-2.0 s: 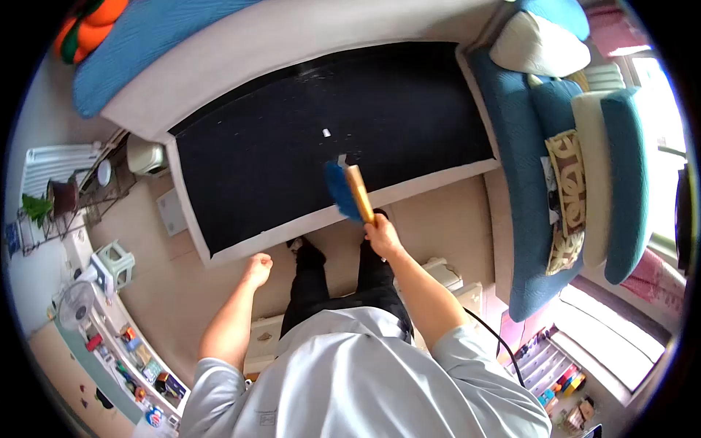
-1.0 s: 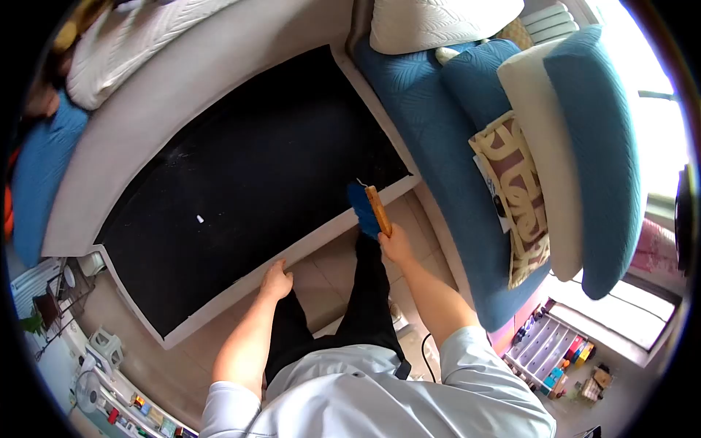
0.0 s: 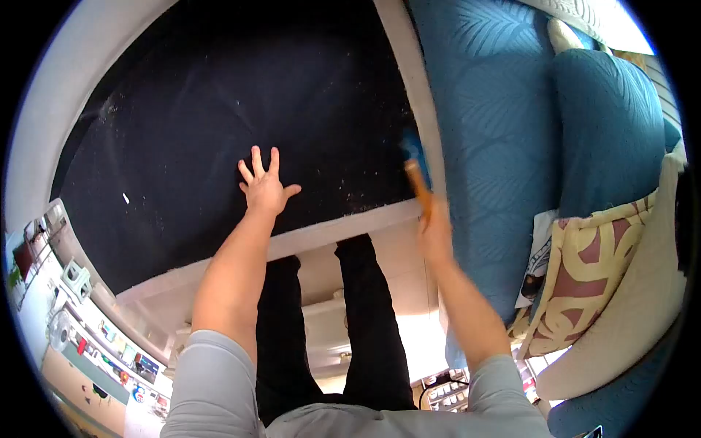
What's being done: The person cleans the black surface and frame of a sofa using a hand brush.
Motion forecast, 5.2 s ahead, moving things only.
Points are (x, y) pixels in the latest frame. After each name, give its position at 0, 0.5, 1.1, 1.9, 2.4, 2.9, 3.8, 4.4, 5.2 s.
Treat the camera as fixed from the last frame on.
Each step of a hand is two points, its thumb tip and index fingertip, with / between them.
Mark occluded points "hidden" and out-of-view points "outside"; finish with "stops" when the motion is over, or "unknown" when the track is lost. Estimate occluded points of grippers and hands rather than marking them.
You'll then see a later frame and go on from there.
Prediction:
wooden hand brush with blue bristles: (418, 178) (417, 200) (331, 248) (295, 242) (269, 254) (296, 223) (369, 211) (438, 158) (356, 123)
left hand: (293, 191)/(275, 149) (276, 195)/(273, 155) stops
right hand: (424, 212)/(430, 192) (438, 233)/(435, 212) (372, 251)/(357, 243) (333, 236)/(318, 229) (276, 252)/(277, 248) (316, 219)/(317, 213) (375, 242)/(382, 231) (436, 202)/(445, 172) (383, 162)/(378, 135)

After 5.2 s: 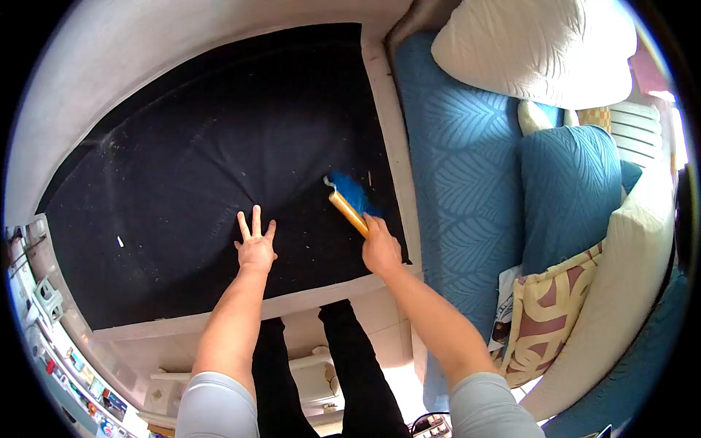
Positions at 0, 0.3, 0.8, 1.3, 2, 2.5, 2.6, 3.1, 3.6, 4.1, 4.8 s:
wooden hand brush with blue bristles: (350, 205) (379, 175) (380, 71) (383, 65) (284, 90) (296, 76) (260, 105) (326, 83) (371, 144) (337, 183) (411, 167)
left hand: (273, 260)/(274, 223) (272, 259)/(274, 223) (272, 255)/(272, 220) (273, 255)/(273, 221) (271, 257)/(272, 223) (271, 257)/(272, 224) (267, 255)/(273, 222) (271, 255)/(273, 222) (269, 256)/(273, 222) (269, 260)/(272, 226) (257, 265)/(234, 235)
right hand: (372, 239)/(369, 216) (388, 211)/(389, 190) (383, 98)/(389, 83) (391, 95)/(396, 78) (302, 112)/(302, 100) (313, 100)/(316, 86) (288, 117)/(281, 104) (340, 108)/(341, 95) (384, 173)/(383, 149) (356, 219)/(353, 194) (411, 195)/(418, 181)

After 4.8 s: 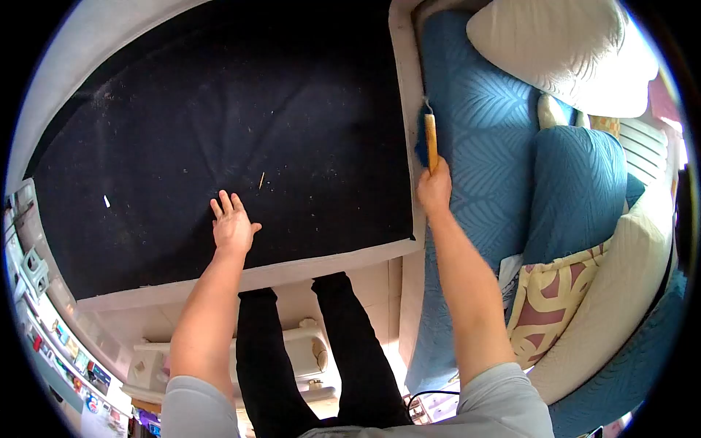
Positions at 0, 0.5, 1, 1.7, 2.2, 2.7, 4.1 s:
wooden hand brush with blue bristles: (428, 140) (426, 124) (410, 139) (369, 178) (371, 177) (371, 177) (283, 209)
right hand: (426, 169)/(435, 155) (425, 147)/(434, 148) (408, 169)/(417, 168) (384, 177)/(396, 174) (415, 145)/(412, 133) (395, 150)/(398, 151) (289, 253)/(299, 245)

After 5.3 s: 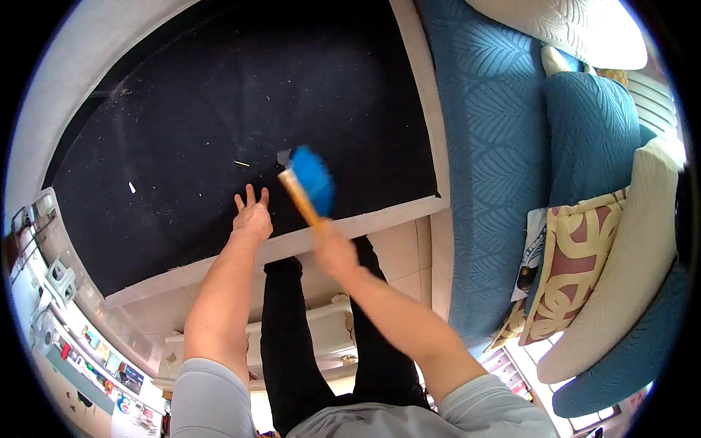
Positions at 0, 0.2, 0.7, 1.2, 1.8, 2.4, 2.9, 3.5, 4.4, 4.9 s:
wooden hand brush with blue bristles: (307, 191) (305, 197) (262, 228) (303, 229) (320, 197) (337, 188) (372, 153) (396, 158) (411, 154) (418, 183)
left hand: (258, 222)/(264, 188) (253, 227)/(264, 191) (223, 248)/(223, 215) (213, 258)/(208, 226) (221, 248)/(204, 221) (229, 238)/(220, 208) (256, 218)/(245, 187) (272, 208)/(284, 171) stops
right hand: (319, 237)/(324, 225) (319, 243)/(325, 228) (264, 270)/(272, 263) (298, 269)/(307, 266) (307, 229)/(304, 237) (317, 219)/(314, 226) (362, 187)/(363, 195) (387, 185)/(382, 192) (402, 180)/(410, 168) (422, 216)/(429, 202)

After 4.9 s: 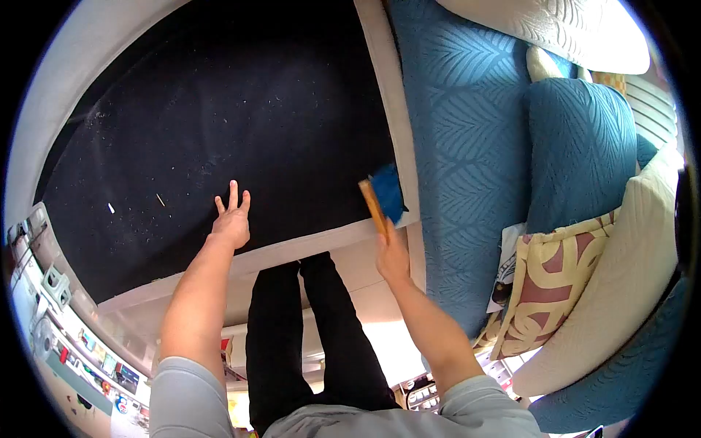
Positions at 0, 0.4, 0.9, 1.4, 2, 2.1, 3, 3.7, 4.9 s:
wooden hand brush with blue bristles: (380, 201) (332, 106) (364, 107) (423, 212) (423, 201) (422, 200) (412, 249) (406, 195) (391, 105)
right hand: (384, 236)/(393, 220) (339, 143)/(349, 127) (367, 141)/(376, 129) (403, 232)/(416, 227) (406, 221)/(412, 217) (407, 219)/(414, 215) (400, 267)/(411, 261) (396, 222)/(409, 211) (388, 144)/(400, 127)

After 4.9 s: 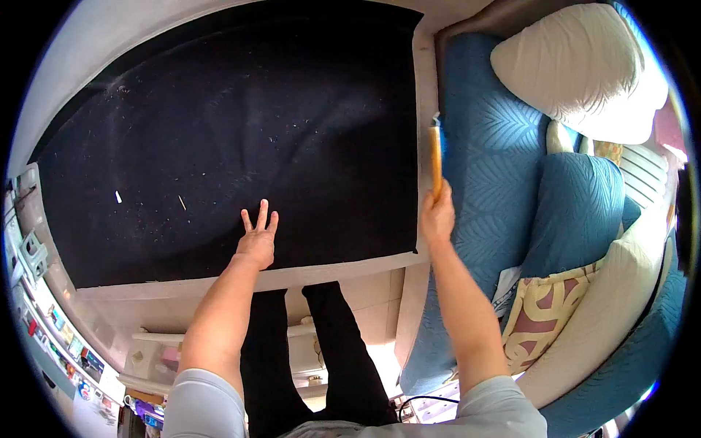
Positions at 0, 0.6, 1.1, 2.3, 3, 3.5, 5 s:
wooden hand brush with blue bristles: (438, 157) (427, 133) (314, 122) (364, 152) (318, 179) (348, 180) (267, 116)
left hand: (258, 248)/(274, 213) (255, 249)/(273, 212) (258, 247)/(273, 214) (260, 250)/(273, 214) (257, 251)/(272, 216) (247, 256)/(250, 221) (295, 216)/(291, 178)
right hand: (429, 190)/(441, 177) (421, 169)/(432, 158) (324, 168)/(335, 152) (349, 174)/(353, 179) (305, 213)/(309, 216) (335, 202)/(336, 208) (277, 144)/(286, 145)

